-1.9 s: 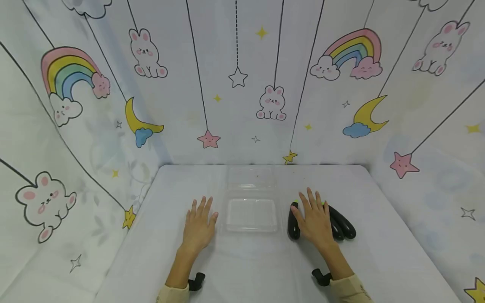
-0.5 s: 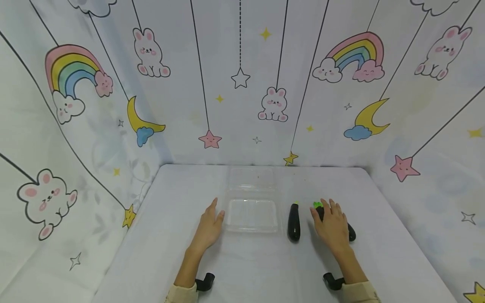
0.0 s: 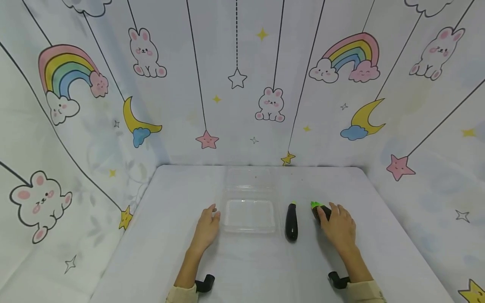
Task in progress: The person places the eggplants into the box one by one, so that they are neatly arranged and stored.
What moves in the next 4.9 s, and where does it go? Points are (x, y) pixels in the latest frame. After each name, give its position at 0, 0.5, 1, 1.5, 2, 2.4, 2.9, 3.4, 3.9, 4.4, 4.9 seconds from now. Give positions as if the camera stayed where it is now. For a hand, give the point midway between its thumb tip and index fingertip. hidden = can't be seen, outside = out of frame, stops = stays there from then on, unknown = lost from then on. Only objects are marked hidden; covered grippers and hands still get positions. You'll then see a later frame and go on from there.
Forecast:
dark eggplant with green stem: (328, 211) (328, 211) (333, 216) (328, 215) (330, 215) (330, 213) (325, 205) (316, 200) (303, 198) (296, 195) (285, 194)
right hand: (328, 207) (339, 213) (338, 216) (337, 215) (339, 215) (338, 211) (336, 205) (330, 199) (320, 196) (312, 194) (300, 194)

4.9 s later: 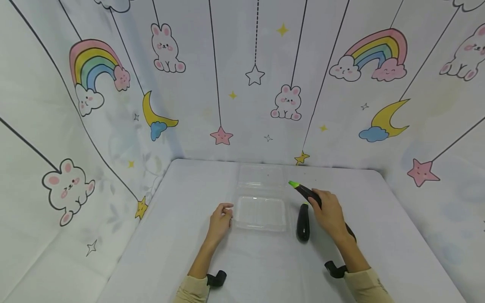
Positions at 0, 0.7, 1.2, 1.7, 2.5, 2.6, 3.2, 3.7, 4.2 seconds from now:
dark eggplant with green stem: (309, 194) (303, 194) (298, 194) (293, 194) (285, 192) (283, 192) (276, 191) (269, 192) (264, 195)
right hand: (315, 195) (307, 194) (302, 194) (297, 194) (288, 193) (287, 193) (279, 192) (272, 192) (267, 195)

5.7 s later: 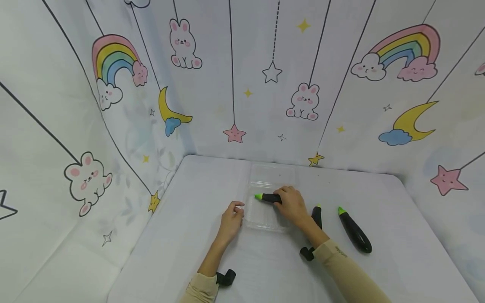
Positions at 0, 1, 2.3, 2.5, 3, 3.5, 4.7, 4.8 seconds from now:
dark eggplant with green stem: (317, 219) (317, 219) (317, 219) (317, 219) (317, 219) (317, 219) (314, 229) (314, 230)
right hand: (276, 199) (278, 201) (288, 200) (293, 200) (310, 205) (318, 211) (318, 222) (318, 222)

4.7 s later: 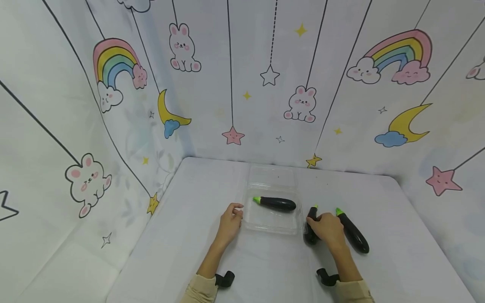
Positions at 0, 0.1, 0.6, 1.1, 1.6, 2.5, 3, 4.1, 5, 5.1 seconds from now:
dark eggplant with green stem: (311, 226) (311, 225) (311, 223) (311, 215) (311, 209) (307, 203) (303, 201) (291, 196) (276, 196) (274, 196)
right hand: (316, 223) (316, 223) (316, 219) (315, 211) (316, 207) (312, 200) (310, 198) (299, 196) (285, 200) (284, 200)

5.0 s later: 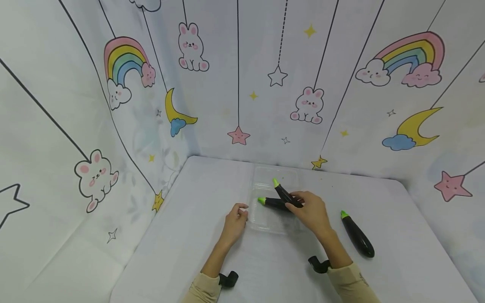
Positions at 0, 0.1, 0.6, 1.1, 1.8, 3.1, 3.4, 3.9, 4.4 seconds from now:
dark eggplant with green stem: (286, 196) (284, 197) (279, 204) (277, 208) (278, 209) (279, 209) (280, 208) stops
right hand: (290, 201) (289, 202) (282, 209) (281, 212) (282, 212) (283, 210) (285, 209) (295, 206) (313, 206)

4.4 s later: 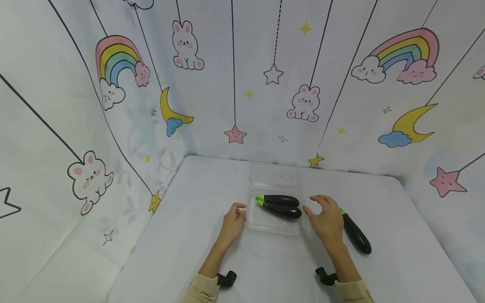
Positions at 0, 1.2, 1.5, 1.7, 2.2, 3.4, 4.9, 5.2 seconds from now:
dark eggplant with green stem: (355, 231) (355, 231) (351, 222) (352, 223) (353, 227) (350, 221) (322, 205) (318, 204)
right hand: (310, 204) (348, 218) (353, 221) (354, 223) (354, 227) (349, 218) (321, 206) (318, 205)

